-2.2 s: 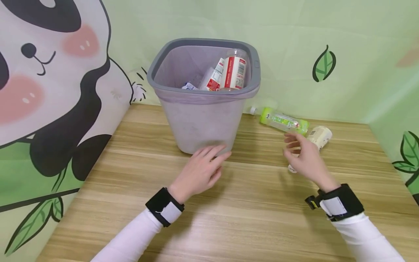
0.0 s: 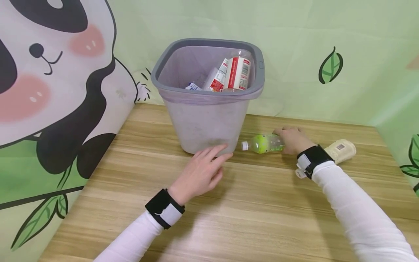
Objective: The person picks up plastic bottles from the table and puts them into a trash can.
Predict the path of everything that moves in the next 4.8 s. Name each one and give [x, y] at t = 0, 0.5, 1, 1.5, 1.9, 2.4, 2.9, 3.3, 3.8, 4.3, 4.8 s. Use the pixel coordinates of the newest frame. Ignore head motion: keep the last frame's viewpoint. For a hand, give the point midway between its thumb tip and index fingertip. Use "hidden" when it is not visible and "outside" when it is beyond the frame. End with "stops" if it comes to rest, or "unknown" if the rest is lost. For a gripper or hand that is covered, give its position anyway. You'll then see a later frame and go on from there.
clear bottle with green label: [273, 143] [273, 139] [271, 142] [257, 156] [245, 156] [244, 152] [244, 157] [243, 159] [241, 161] [228, 154] [196, 101]
left hand: [223, 159] [222, 157] [226, 152] [238, 158] [235, 159] [229, 157] [230, 159] [235, 158] [235, 159] [224, 152] [196, 103]
right hand: [270, 142] [271, 138] [272, 138] [259, 148] [254, 149] [262, 137] [263, 136] [256, 138] [253, 140] [258, 136] [250, 138]

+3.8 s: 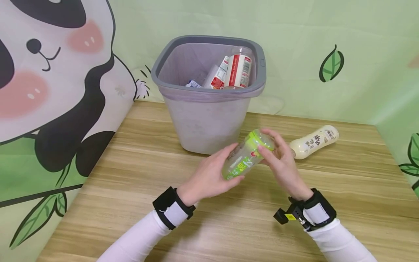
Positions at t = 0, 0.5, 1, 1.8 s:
clear bottle with green label: [242, 159] [229, 153] [197, 99] [187, 19]
left hand: [235, 158] [225, 150] [197, 101] [194, 11]
right hand: [254, 138] [258, 135] [251, 136] [245, 139]

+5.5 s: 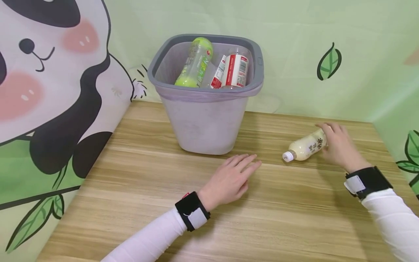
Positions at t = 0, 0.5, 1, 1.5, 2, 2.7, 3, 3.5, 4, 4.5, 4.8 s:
cream-colored bottle with white cap: [312, 143] [312, 147] [299, 155] [276, 167] [261, 169] [250, 165] [245, 156] [248, 132] [235, 55] [228, 34] [221, 20]
left hand: [248, 168] [247, 168] [240, 163] [241, 156] [249, 163] [242, 163] [238, 154] [238, 124] [227, 54] [219, 31] [213, 19]
right hand: [308, 138] [310, 143] [299, 152] [282, 161] [265, 161] [265, 152] [269, 145] [266, 140] [258, 134] [253, 131] [253, 131]

